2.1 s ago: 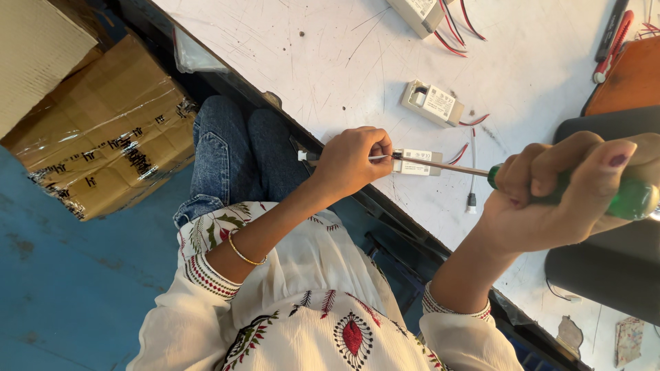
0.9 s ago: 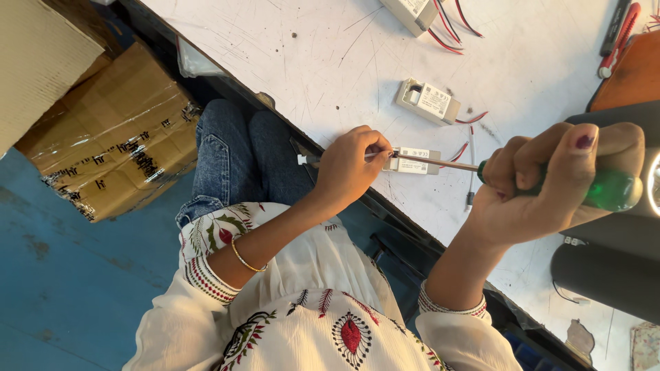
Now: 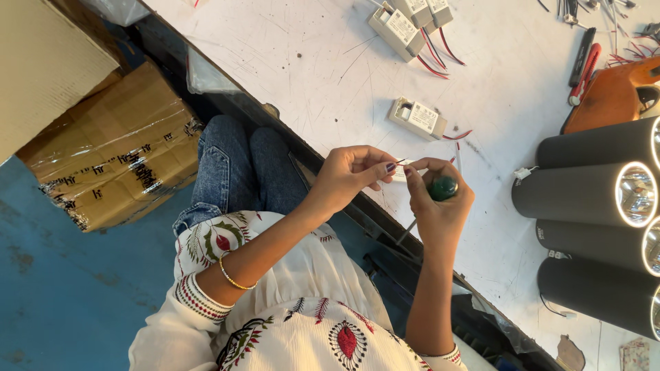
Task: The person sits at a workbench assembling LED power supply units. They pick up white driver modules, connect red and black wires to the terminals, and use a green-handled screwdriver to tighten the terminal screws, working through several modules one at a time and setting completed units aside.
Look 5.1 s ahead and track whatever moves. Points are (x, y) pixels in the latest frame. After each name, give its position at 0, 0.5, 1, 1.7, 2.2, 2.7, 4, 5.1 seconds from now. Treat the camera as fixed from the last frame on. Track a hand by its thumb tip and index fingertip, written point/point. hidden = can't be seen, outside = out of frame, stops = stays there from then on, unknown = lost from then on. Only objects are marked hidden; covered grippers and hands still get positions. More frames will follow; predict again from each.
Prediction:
green-handled screwdriver: (435, 196) (467, 204) (496, 186) (490, 165) (497, 167) (503, 181) (481, 173) (484, 166)
short white cable with connector: (371, 168) (356, 167) (331, 171) (330, 169) (334, 168) (334, 171) (332, 174) (341, 188)
left hand: (389, 168)/(395, 163) (385, 162)/(384, 160) (382, 169)/(379, 164) (386, 169)/(382, 165) (388, 170)/(384, 167) (387, 170)/(383, 164) stops
right hand: (409, 168)/(414, 168) (491, 164)/(492, 162) (555, 153)/(558, 162) (534, 120)/(548, 127) (547, 124)/(554, 129) (560, 142)/(566, 148) (521, 127)/(536, 131) (512, 118)/(529, 127)

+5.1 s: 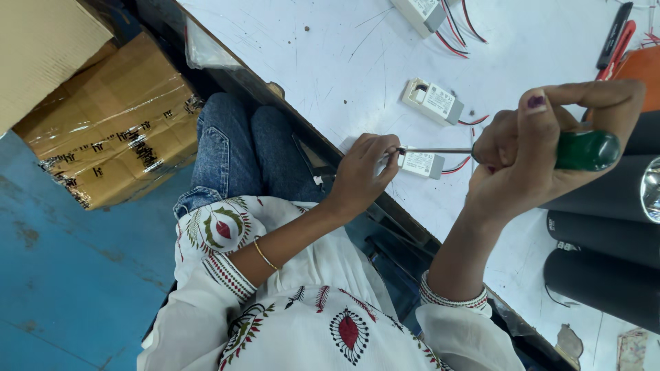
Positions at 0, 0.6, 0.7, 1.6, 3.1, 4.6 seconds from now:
green-handled screwdriver: (505, 151) (505, 156) (505, 156) (496, 160) (501, 158) (492, 162)
short white cable with connector: (345, 173) (343, 172) (343, 172) hidden (383, 150) (375, 195)
right hand: (542, 97)/(561, 108) (541, 104)/(560, 115) (540, 103)/(559, 114) (525, 107)/(545, 117) (535, 111)/(554, 116) (517, 115)/(532, 121)

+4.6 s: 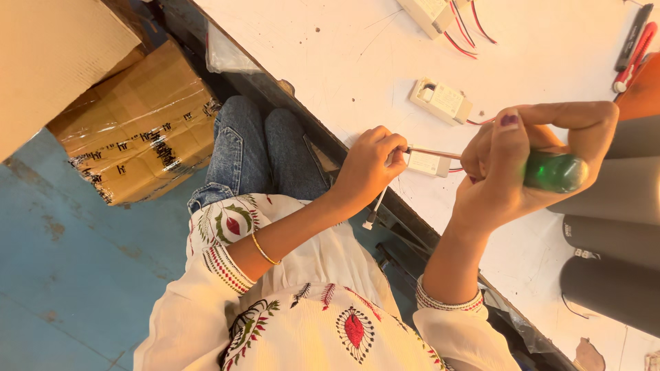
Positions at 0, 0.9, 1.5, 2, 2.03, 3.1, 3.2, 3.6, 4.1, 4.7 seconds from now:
green-handled screwdriver: (493, 162) (520, 149) (514, 137) (511, 143) (511, 144) (511, 159) (513, 157) (514, 147) (524, 151) (573, 211)
short white cable with connector: (382, 196) (342, 172) (341, 170) (341, 163) (341, 162) (346, 147) (345, 144) (349, 140) (357, 137) (353, 125)
left hand: (400, 157)/(401, 151) (393, 161)/(404, 147) (396, 162)/(406, 148) (397, 163)/(408, 151) (397, 163)/(408, 151) (397, 159)/(400, 155) (399, 155)/(400, 152) (401, 151)/(400, 149) (402, 153)/(405, 147) (403, 142)/(402, 139)
right hand: (518, 115)/(534, 120) (566, 96)/(581, 104) (541, 77)/(554, 90) (538, 87)/(555, 93) (538, 88)/(555, 94) (548, 112)/(559, 127) (547, 107)/(559, 120) (543, 97)/(558, 108) (563, 106)/(582, 111) outside/(652, 196)

